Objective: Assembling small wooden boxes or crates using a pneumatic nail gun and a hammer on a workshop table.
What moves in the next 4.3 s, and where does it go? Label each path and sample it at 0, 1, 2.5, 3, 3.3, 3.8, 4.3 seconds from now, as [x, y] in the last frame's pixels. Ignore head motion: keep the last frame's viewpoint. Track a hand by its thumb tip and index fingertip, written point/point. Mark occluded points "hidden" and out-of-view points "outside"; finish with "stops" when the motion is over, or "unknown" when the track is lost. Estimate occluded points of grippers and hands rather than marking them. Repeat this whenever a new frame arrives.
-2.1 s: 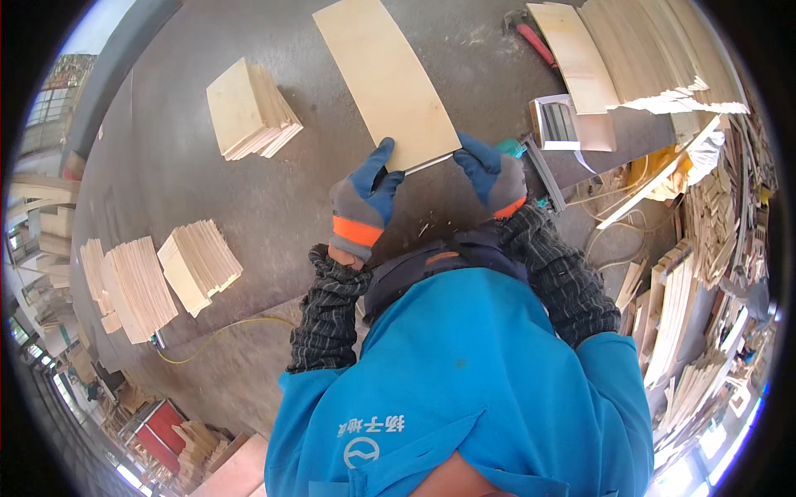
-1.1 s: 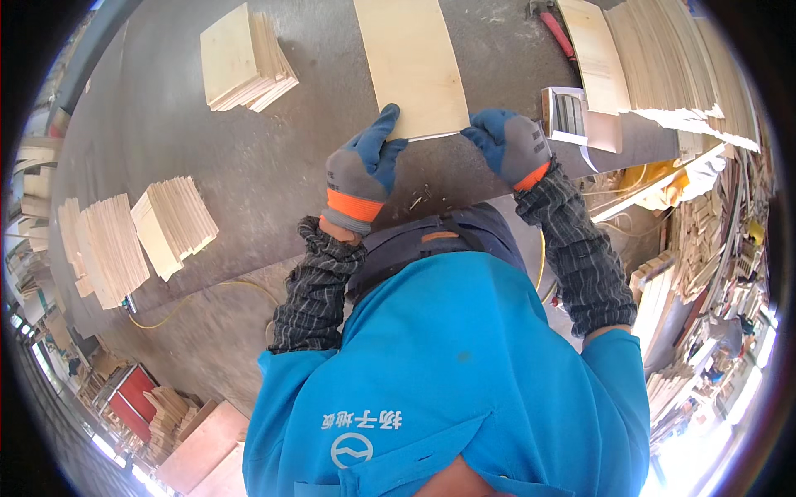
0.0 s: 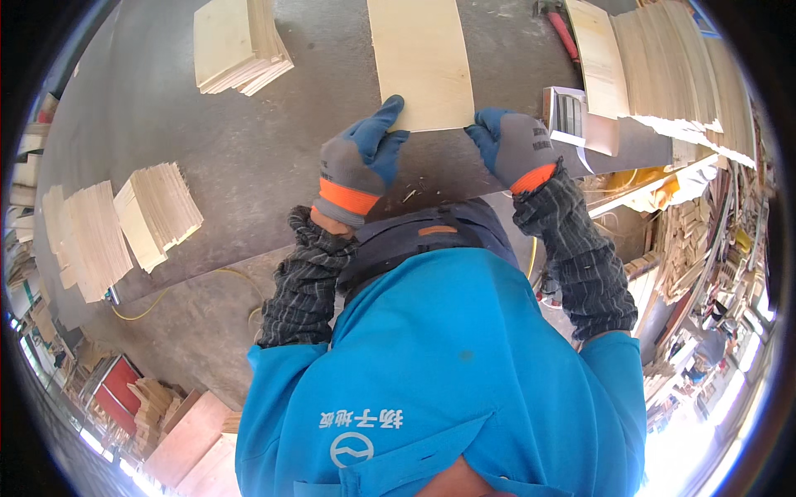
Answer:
teal pneumatic nail gun: hidden hidden [550, 147] [530, 139] [530, 138] [578, 143] [530, 153]
left hand: [404, 133]/[400, 101] [422, 132]/[398, 109] [424, 129]/[402, 110] [428, 129]/[405, 109] [430, 129]/[407, 109] [421, 131]/[403, 109] [425, 138]/[423, 112]
right hand: [477, 128]/[484, 125] [477, 130]/[485, 127] [549, 206]/[544, 200] [532, 195]/[527, 186] [532, 193]/[522, 179] [577, 196]/[569, 197] [533, 213]/[531, 216]

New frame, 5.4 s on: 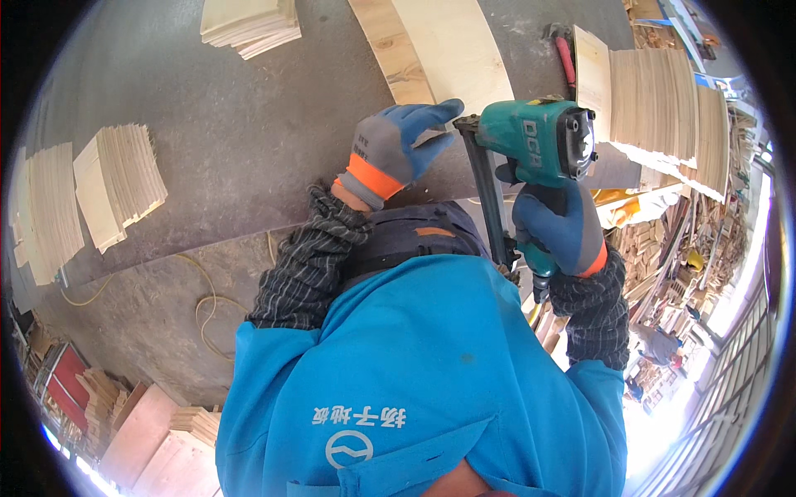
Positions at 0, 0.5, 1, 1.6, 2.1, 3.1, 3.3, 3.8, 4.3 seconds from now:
wooden box frame: [434, 60] [433, 58] [433, 57] [433, 58] [431, 47] [415, 83] stops
teal pneumatic nail gun: [532, 152] [548, 148] [565, 147] [559, 144] [558, 148] [510, 143] [514, 148] stops
left hand: [452, 137]/[458, 107] [449, 136]/[454, 109] [445, 133]/[451, 109] [447, 134]/[454, 108] [445, 136]/[452, 111] [340, 140]/[333, 131] [345, 163]/[332, 150] [242, 291]/[235, 291] [96, 287]/[96, 298]
right hand: [526, 200]/[514, 179] [539, 195]/[529, 186] [555, 194]/[537, 162] [556, 187]/[538, 161] [549, 178]/[552, 173] [491, 147]/[491, 132] [473, 144]/[480, 125] [465, 109]/[462, 102] [468, 113]/[482, 110]

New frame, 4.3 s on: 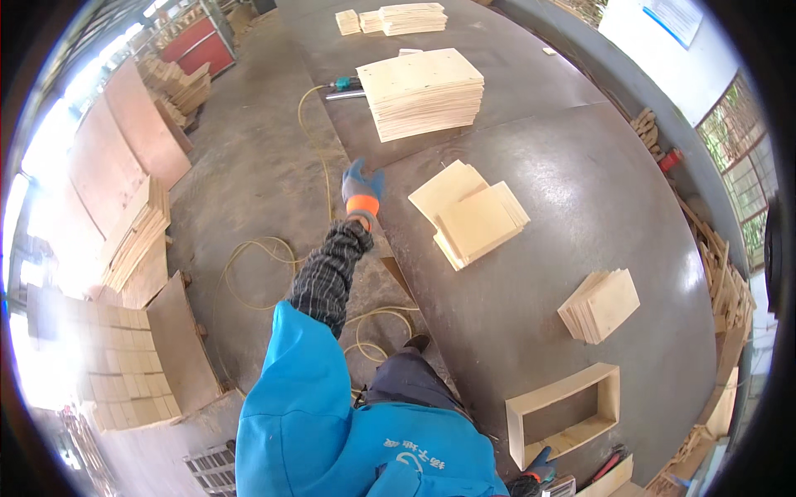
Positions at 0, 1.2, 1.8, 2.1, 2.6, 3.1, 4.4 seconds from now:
wooden box frame: [565, 414] [565, 414] [562, 416] [567, 412] [557, 438] [551, 435] [506, 425]
large knotted plywood panel: [417, 73] [436, 64] [580, 184] [613, 304] [585, 415] [571, 402] [569, 412]
left hand: [381, 170]/[365, 161] [411, 76]/[410, 70] [489, 162]/[502, 164] [556, 327]/[559, 314] [528, 462]/[542, 458] [526, 387]/[528, 370] [515, 426]/[510, 426]
right hand: [550, 446]/[551, 451] [542, 458]/[552, 472] [538, 452]/[537, 456] [536, 443]/[539, 444] [558, 455]/[560, 452] [560, 450]/[565, 449] [607, 431]/[617, 433]

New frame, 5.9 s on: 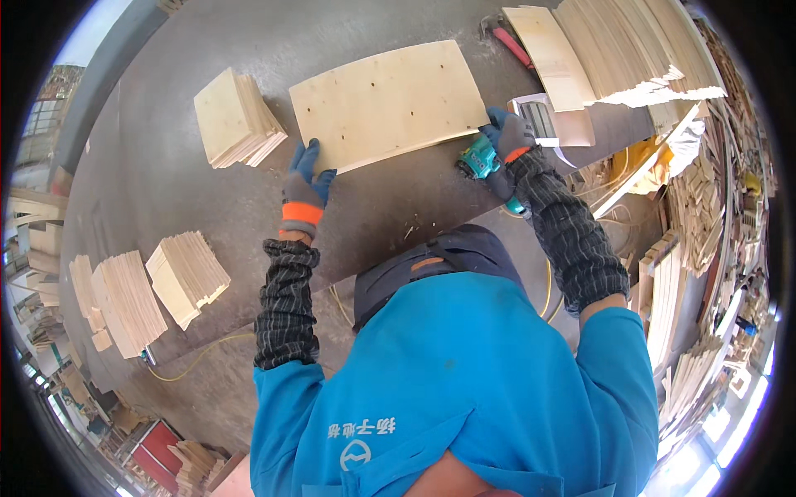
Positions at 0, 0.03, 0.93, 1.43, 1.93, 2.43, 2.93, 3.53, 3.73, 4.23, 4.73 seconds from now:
wooden box frame: [400, 152] [401, 152] [398, 150] [452, 135] hidden hidden hidden hidden hidden hidden hidden
teal pneumatic nail gun: [483, 163] [483, 163] [483, 163] [483, 163] [487, 159] [552, 131] [523, 104] [510, 103] [509, 103] [526, 136] [431, 154]
left hand: [334, 171]/[318, 142] [334, 170]/[317, 141] [339, 171]/[318, 138] [439, 139]/[433, 114] [438, 137]/[433, 116] [434, 137]/[431, 119] [434, 138]/[433, 116] [439, 137]/[437, 116] [440, 137]/[437, 116] [417, 148]/[414, 114] [335, 175]/[326, 151]
right hand: [483, 125]/[485, 111] [482, 125]/[485, 110] [483, 125]/[488, 115] [484, 125]/[486, 118] [488, 198]/[503, 163] [548, 179]/[532, 172] [532, 158]/[519, 153] [529, 152]/[518, 151] [528, 154]/[517, 153] [552, 184]/[538, 174] [482, 204]/[474, 185]

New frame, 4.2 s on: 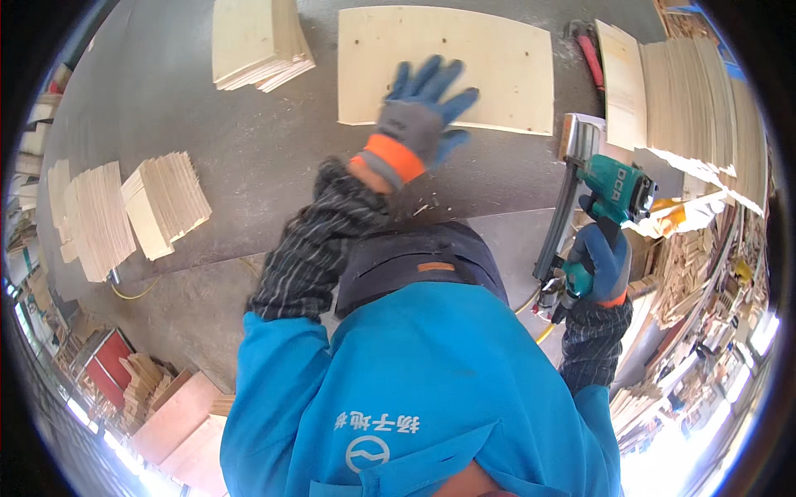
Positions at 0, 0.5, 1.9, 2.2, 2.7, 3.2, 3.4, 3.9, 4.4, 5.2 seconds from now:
teal pneumatic nail gun: [609, 194] [538, 178] [405, 135] [405, 133] [404, 134] [426, 141] [447, 142] [532, 159] [546, 159] [521, 144]
large knotted plywood panel: [448, 68] [440, 66] [431, 68] [430, 67] [428, 66] [429, 66] [427, 68] [435, 71] [449, 74] [449, 72]
left hand: [466, 130]/[477, 93] [361, 128]/[357, 98] [375, 138]/[378, 115] [375, 139]/[380, 116] [376, 138]/[379, 118] [378, 137]/[379, 116] [379, 139]/[376, 114] [437, 136]/[445, 90] [458, 126]/[474, 91] [457, 126]/[475, 91]
right hand: [595, 231]/[582, 209] [525, 229]/[519, 199] [408, 190]/[412, 180] [408, 188]/[413, 178] [406, 190]/[412, 179] [425, 193]/[421, 175] [446, 194]/[442, 173] [518, 203]/[515, 179] [532, 202]/[525, 182] [513, 189]/[502, 171]

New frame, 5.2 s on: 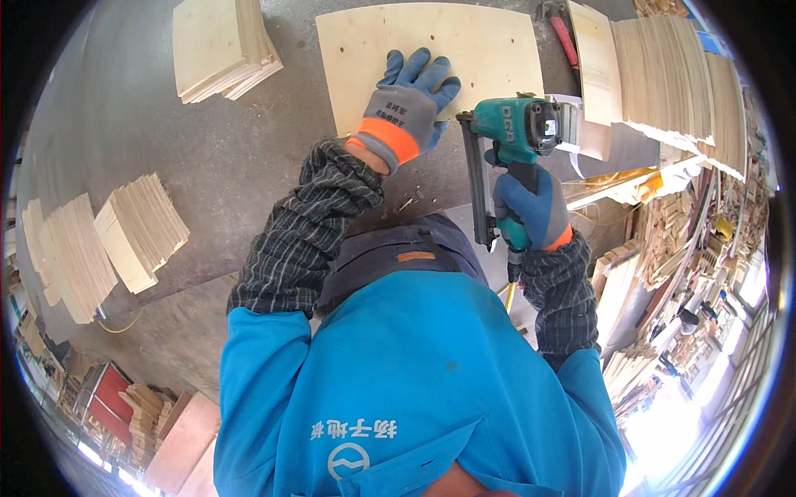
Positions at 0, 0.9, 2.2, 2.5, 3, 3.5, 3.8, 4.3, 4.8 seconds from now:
teal pneumatic nail gun: [512, 134] [538, 138] [578, 144] [573, 141] [587, 147] [605, 171] [600, 155] [618, 162] [669, 248]
left hand: [440, 118]/[457, 81] [441, 117]/[456, 81] [438, 117]/[453, 82] [438, 117]/[452, 83] [439, 117]/[452, 83] [449, 129]/[459, 91] [522, 244]/[518, 164] [505, 235]/[504, 164] [494, 256]/[510, 222]
right hand: [507, 180]/[493, 161] [525, 179]/[514, 164] [562, 178]/[554, 165] [561, 175]/[553, 159] [571, 180]/[560, 162] [594, 209]/[576, 179] [595, 196]/[567, 156] [606, 203]/[576, 149] [651, 270]/[645, 234]

